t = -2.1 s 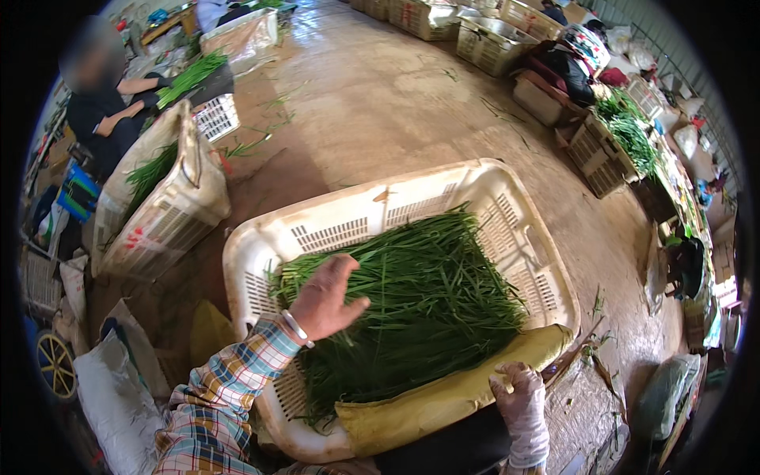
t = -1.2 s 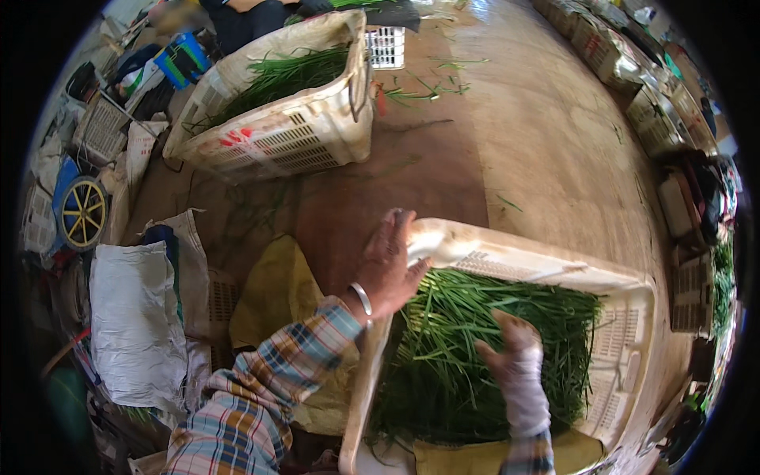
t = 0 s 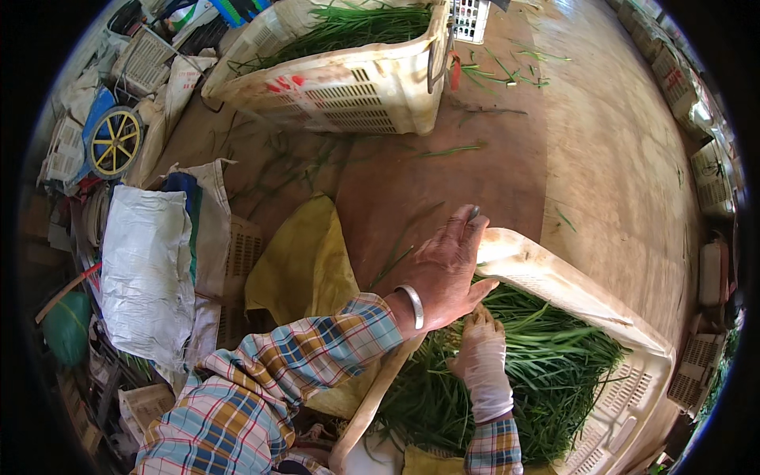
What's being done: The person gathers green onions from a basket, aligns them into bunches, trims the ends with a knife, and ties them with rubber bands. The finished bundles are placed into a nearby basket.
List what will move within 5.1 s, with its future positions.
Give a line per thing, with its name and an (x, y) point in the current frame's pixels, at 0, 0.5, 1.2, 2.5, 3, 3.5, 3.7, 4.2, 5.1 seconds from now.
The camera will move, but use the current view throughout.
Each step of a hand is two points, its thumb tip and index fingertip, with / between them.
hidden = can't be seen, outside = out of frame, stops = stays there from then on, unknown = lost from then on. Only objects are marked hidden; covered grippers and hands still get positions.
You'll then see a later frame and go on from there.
bunch of green onions: hidden hidden (521, 365) (541, 402) (553, 403) (524, 395) (560, 416) outside outside
left hand: (486, 280)/(479, 218) (488, 277)/(480, 217) (483, 263)/(471, 209) (520, 417)/(563, 388) (523, 376)/(525, 368) (510, 353)/(512, 348) (463, 303)/(463, 300) (536, 455)/(538, 426) outside
right hand: (455, 348)/(474, 308) (450, 314)/(456, 299) (507, 370)/(537, 357) (522, 410)/(558, 389) (536, 408)/(557, 395) (510, 394)/(528, 387) (561, 418)/(573, 415) unknown

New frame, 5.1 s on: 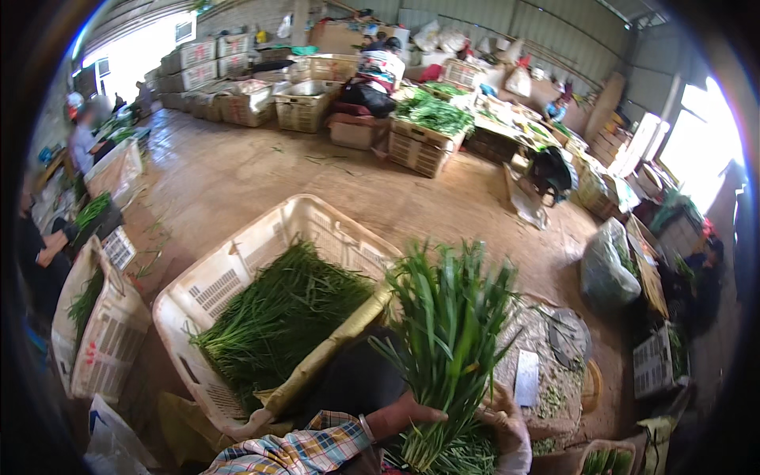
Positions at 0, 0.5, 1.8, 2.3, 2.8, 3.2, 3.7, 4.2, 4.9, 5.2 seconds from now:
bunch of green onions: (445, 350) (514, 372) (525, 320) (517, 323) (398, 323) (370, 336) (361, 339) (362, 345) (365, 356) (382, 373)
left hand: (444, 414)/(448, 390) (445, 435)/(448, 396) (535, 340)/(534, 319) (528, 348)/(530, 339) (407, 284)/(407, 271) (339, 289)/(345, 277) (346, 296)/(351, 286) (311, 293)/(320, 285) (312, 305)/(317, 296) (328, 314)/(336, 305)
right hand: (495, 410)/(496, 389) (480, 395)/(489, 380) (562, 365)/(591, 323) (491, 393)/(541, 351) (422, 426)/(427, 423) (433, 433)/(478, 401) (422, 403)/(427, 400) (450, 430)/(478, 406) (472, 438)/(477, 438) (450, 430)/(436, 402)

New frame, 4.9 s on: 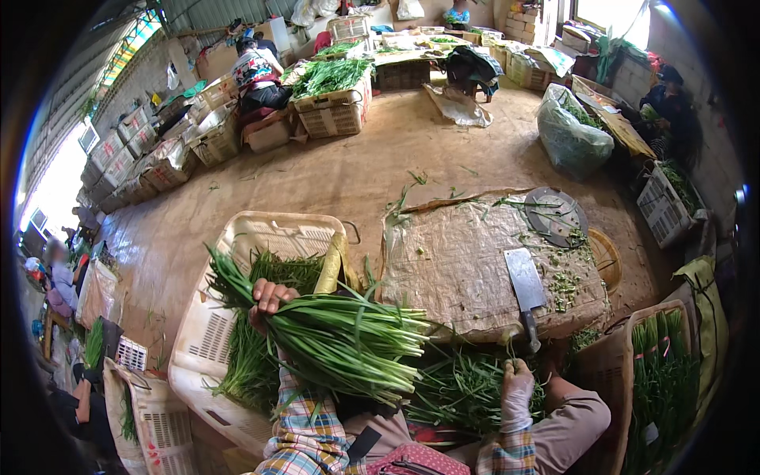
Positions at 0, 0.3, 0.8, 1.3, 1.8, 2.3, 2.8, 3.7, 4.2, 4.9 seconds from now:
bunch of green onions: (327, 332) (341, 344) (333, 354) (332, 347) (320, 344) (325, 334) (336, 323) (347, 292) (355, 288) (365, 283)
left hand: (254, 310)/(256, 299) (264, 312)/(268, 300) (262, 319)/(268, 307) (263, 319)/(267, 307) (298, 357)/(307, 337) (257, 282)/(264, 271) (275, 281)/(281, 282) (327, 247)/(323, 251) (335, 236)/(320, 255) (342, 237)/(333, 245)
right hand: (498, 364)/(504, 361) (444, 374)/(425, 347) (411, 388)/(403, 365) (433, 362)/(434, 351) (430, 359)/(440, 325) (463, 373)/(478, 361) (428, 371)/(394, 368) (404, 335)/(406, 326) (475, 388)/(479, 382) (431, 383)/(430, 383)

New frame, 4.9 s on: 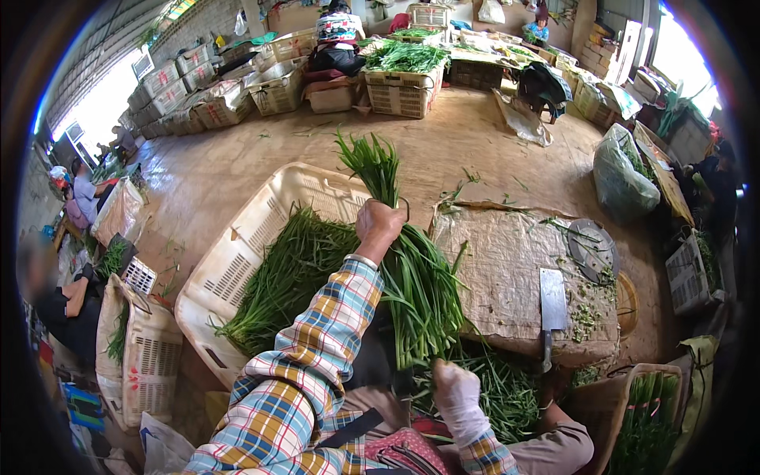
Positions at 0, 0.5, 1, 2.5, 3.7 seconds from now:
bunch of green onions: (407, 261) (411, 263) (409, 269) (405, 272) (406, 282)
left hand: (398, 211)/(386, 216) (403, 211)/(386, 218) (405, 213)/(387, 231) (385, 222)/(375, 238) (387, 227)/(379, 219)
right hand: (443, 376)/(442, 375) (435, 358)/(436, 325) (430, 343)/(428, 339) (465, 406)/(469, 392) (428, 368)/(425, 360)

